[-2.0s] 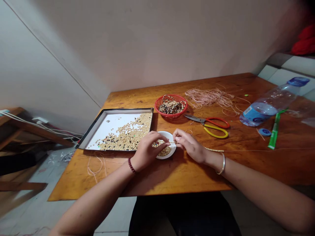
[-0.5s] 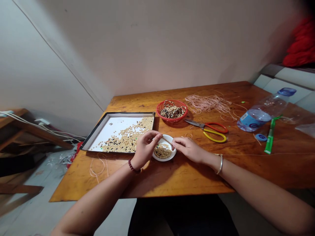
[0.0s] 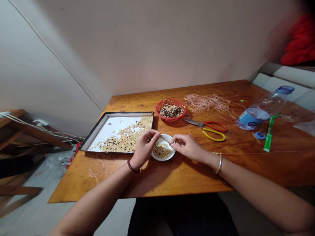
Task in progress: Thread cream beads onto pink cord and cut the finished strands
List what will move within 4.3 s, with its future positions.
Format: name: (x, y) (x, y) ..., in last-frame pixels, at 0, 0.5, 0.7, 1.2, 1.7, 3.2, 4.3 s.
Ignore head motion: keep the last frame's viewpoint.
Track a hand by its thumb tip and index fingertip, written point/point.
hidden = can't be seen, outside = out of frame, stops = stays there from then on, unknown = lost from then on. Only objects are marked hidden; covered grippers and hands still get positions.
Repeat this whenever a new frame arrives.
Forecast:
pink cord strung with cream beads: (166, 140) (167, 140) (168, 140) (166, 133) (172, 136) (175, 145) (169, 142)
left hand: (161, 134)/(160, 136) (169, 144)/(169, 143) (169, 144)/(169, 145) (165, 140)/(167, 138) (166, 142)/(171, 139) (172, 153)/(173, 153) (171, 149)/(172, 152)
right hand: (171, 146)/(171, 147) (169, 146)/(171, 147) (169, 145)/(171, 148) (179, 130)/(183, 134) (178, 130)/(177, 132) (183, 130)/(185, 139) (180, 137)/(186, 149)

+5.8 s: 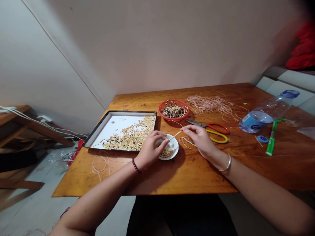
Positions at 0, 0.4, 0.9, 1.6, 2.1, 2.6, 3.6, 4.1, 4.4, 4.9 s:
pink cord strung with cream beads: (176, 134) (179, 141) (178, 140) (174, 138) (173, 136) (171, 137) (171, 138) stops
left hand: (169, 141)/(168, 142) (172, 145)/(171, 147) (171, 144)/(170, 149) (166, 139)/(165, 145) (164, 136)/(163, 144) (161, 135)/(160, 142) (165, 134)/(165, 134) (168, 141)/(167, 139) (166, 140)/(166, 138) (163, 140)/(163, 139)
right hand: (183, 128)/(182, 130) (183, 129)/(181, 131) (183, 130)/(182, 133) (184, 130)/(184, 135) (187, 127)/(189, 132) (182, 132)/(185, 134) (175, 136)/(180, 145) (174, 138)/(178, 148) stops

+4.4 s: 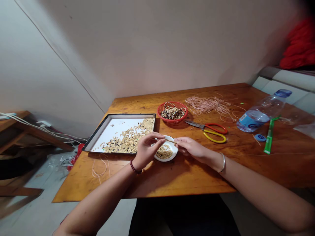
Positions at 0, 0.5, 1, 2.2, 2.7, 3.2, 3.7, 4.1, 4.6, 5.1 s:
left hand: (165, 141)/(164, 140) (162, 142)/(162, 141) (163, 142)/(161, 141) (163, 138)/(158, 139) (159, 135)/(155, 137) (163, 139)/(160, 140) (166, 142)/(163, 141) (159, 134)/(156, 135) (164, 139)/(160, 139) (164, 137)/(160, 138)
right hand: (173, 140)/(178, 148) (173, 140)/(178, 148) (173, 139)/(177, 148) (181, 134)/(172, 138) (174, 139)/(177, 150) (179, 136)/(172, 146) (174, 141)/(173, 148) (177, 137)/(176, 148) (175, 142)/(175, 150) (176, 141)/(176, 148)

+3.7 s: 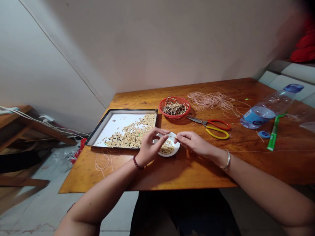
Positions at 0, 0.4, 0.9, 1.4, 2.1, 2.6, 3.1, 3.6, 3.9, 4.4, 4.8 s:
pink cord strung with cream beads: (173, 137) (176, 136) (175, 135) (176, 136) (178, 138) (184, 139) (185, 140) stops
left hand: (168, 136)/(165, 136) (161, 129)/(158, 129) (165, 133)/(162, 134) (165, 132)/(161, 133) (158, 126)/(155, 128) (153, 122)/(149, 125) (149, 120)/(146, 124) (148, 120)/(146, 124) (149, 121)/(147, 124) (148, 120)/(146, 123) (147, 120)/(145, 123)
right hand: (175, 136)/(174, 143) (179, 132)/(178, 142) (176, 136)/(177, 145) (178, 135)/(177, 142) (178, 135)/(176, 137) (181, 133)/(179, 137) (179, 129)/(179, 136) (183, 133)/(180, 135) (178, 132)/(175, 135) (182, 130)/(181, 135) (180, 127)/(183, 135)

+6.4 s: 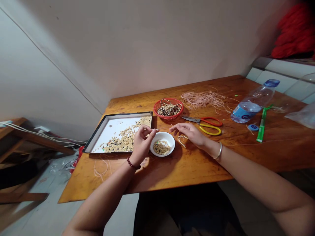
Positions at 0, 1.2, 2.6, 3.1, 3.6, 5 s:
pink cord strung with cream beads: (181, 142) (182, 146) (199, 148) (199, 148) (199, 148) (213, 154)
left hand: (157, 131)/(152, 133) (163, 140)/(163, 136) (156, 168)/(157, 167) (152, 170)/(153, 168) (150, 169)/(152, 167) (141, 170)/(142, 166)
right hand: (175, 127)/(170, 131) (172, 135)/(172, 135) unknown

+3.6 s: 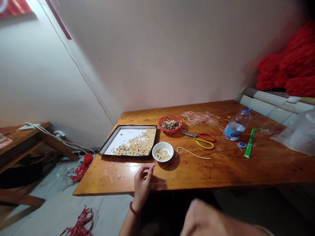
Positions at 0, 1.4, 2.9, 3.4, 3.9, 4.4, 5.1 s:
pink cord strung with cream beads: (192, 154) (205, 162) (200, 160) stops
scissors with red and yellow handles: (199, 138) (199, 138) (199, 138) (200, 136) (227, 162) (229, 221) (201, 202)
left hand: (153, 167)/(154, 168) (147, 163)/(148, 162) (156, 166)/(156, 166) (154, 170)/(155, 170) (159, 174)/(158, 170) (167, 179)/(167, 175) (171, 174)/(172, 174)
right hand: (202, 219)/(189, 215) (229, 141)/(228, 139) (210, 140)/(209, 136) (205, 139)/(205, 135) (218, 170)/(221, 167) (223, 216)/(220, 228) (194, 191)/(198, 215)

